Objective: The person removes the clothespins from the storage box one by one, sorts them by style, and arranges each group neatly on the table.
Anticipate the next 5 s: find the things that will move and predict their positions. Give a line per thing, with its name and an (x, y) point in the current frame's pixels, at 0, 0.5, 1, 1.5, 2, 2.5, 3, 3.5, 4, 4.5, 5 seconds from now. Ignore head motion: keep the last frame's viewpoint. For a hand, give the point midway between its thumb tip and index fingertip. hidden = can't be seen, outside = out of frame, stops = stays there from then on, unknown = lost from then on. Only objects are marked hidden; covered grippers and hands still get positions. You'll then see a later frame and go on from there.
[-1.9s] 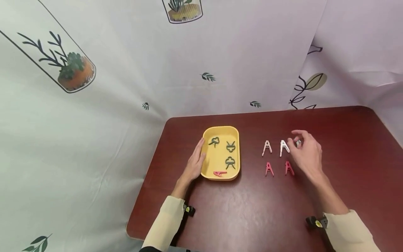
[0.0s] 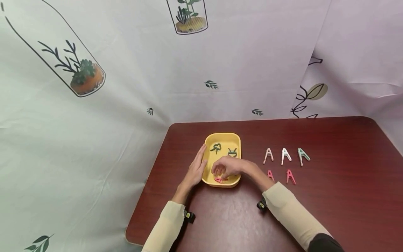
pink clothespin: (220, 180) (219, 180) (217, 179) (217, 178) (217, 178) (215, 176) (216, 159) (217, 150) (229, 140) (248, 138) (276, 142)
right hand: (216, 179) (214, 181) (213, 180) (209, 175) (212, 176) (215, 176) (212, 162) (213, 150) (226, 139) (246, 136) (277, 140)

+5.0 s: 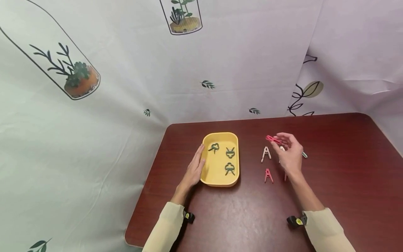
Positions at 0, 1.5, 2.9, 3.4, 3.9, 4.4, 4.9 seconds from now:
pink clothespin: (273, 140) (308, 170) hidden hidden (308, 174) stops
right hand: (274, 138) (309, 168) (317, 148) (294, 127) (252, 124) (224, 129) (212, 141)

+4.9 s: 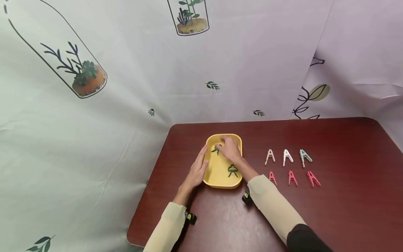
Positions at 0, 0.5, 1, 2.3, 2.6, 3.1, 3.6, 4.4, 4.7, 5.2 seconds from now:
dark green clip: (217, 149) (217, 148) (217, 148) (220, 146) (220, 144) (222, 141) (225, 141) (229, 138) (237, 135) (251, 133)
right hand: (215, 142) (215, 148) (215, 147) (216, 144) (217, 142) (220, 138) (223, 138) (229, 135) (235, 132) (251, 130)

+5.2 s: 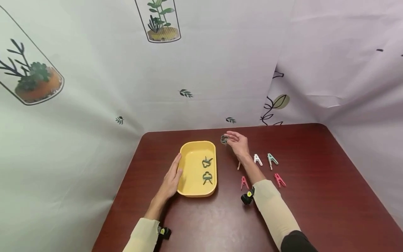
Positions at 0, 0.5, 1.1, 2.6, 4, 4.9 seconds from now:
dark green clip: (224, 140) (237, 140) (240, 143) (240, 147) stops
right hand: (224, 137) (237, 138) (239, 142) (242, 139) (208, 141) (201, 157)

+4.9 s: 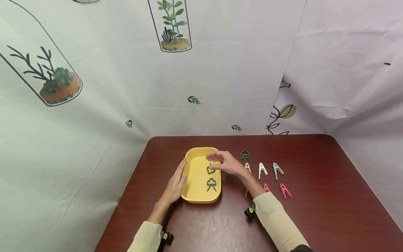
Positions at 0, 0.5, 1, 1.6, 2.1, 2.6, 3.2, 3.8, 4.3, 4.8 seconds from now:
dark green clip: (211, 169) (211, 169) (211, 169) hidden hidden hidden hidden hidden (203, 168) (203, 166)

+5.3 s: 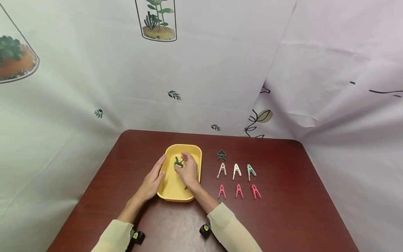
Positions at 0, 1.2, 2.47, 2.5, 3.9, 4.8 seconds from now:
dark green clip: (179, 162) (200, 151) (233, 149) (233, 149) (234, 156) (233, 157)
right hand: (174, 161) (196, 148) (231, 147) (231, 147) (241, 152) (236, 154)

